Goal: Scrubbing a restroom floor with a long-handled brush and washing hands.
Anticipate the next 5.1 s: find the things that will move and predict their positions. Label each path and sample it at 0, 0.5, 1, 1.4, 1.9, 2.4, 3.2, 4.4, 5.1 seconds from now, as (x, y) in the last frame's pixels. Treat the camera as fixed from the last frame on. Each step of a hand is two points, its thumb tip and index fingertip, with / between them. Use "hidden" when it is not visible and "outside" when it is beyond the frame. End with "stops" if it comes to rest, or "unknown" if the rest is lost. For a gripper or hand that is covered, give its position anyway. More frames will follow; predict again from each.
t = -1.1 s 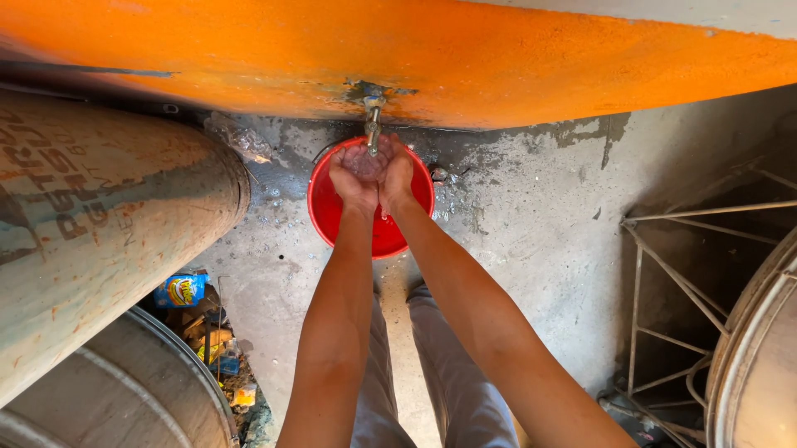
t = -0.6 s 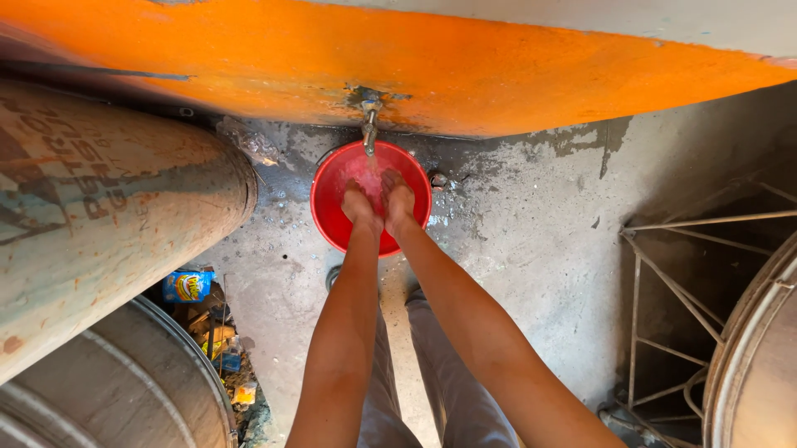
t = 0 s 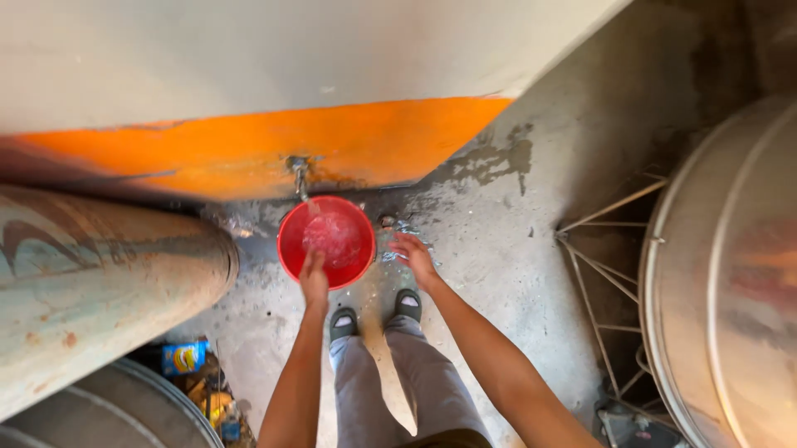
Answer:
left hand: (321, 252)/(312, 246) (278, 314)/(257, 276) (462, 274)/(459, 245) (631, 310)/(624, 293) (688, 217)/(684, 209) (692, 69)/(687, 69) outside outside outside
right hand: (404, 240)/(397, 234) (516, 309)/(522, 288) (630, 352)/(627, 335) (693, 363)/(688, 348) (711, 235)/(704, 223) (735, 72)/(730, 62) outside outside outside

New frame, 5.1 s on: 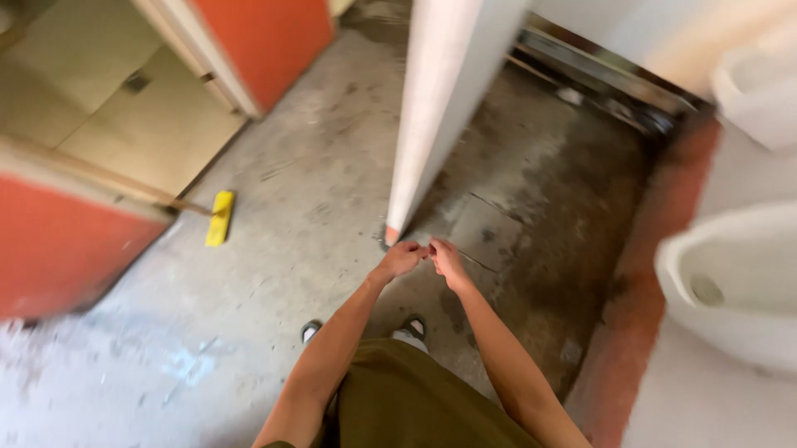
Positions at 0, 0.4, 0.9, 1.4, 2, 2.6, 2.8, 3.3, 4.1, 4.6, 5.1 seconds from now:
left hand: (428, 250)/(424, 261) (291, 253)/(298, 261) (176, 247)/(191, 252) (132, 232)/(149, 234) (79, 299)/(98, 296) (22, 312)/(45, 310) (40, 277)/(61, 277) (127, 164)/(144, 170) (74, 35)/(91, 43) outside outside
right hand: (433, 237)/(433, 253) (294, 237)/(299, 251) (169, 236)/(179, 247) (119, 216)/(136, 219) (54, 291)/(73, 292) (13, 297)/(30, 301) (27, 263)/(43, 268) (125, 151)/(137, 160) (69, 18)/(79, 29) outside outside

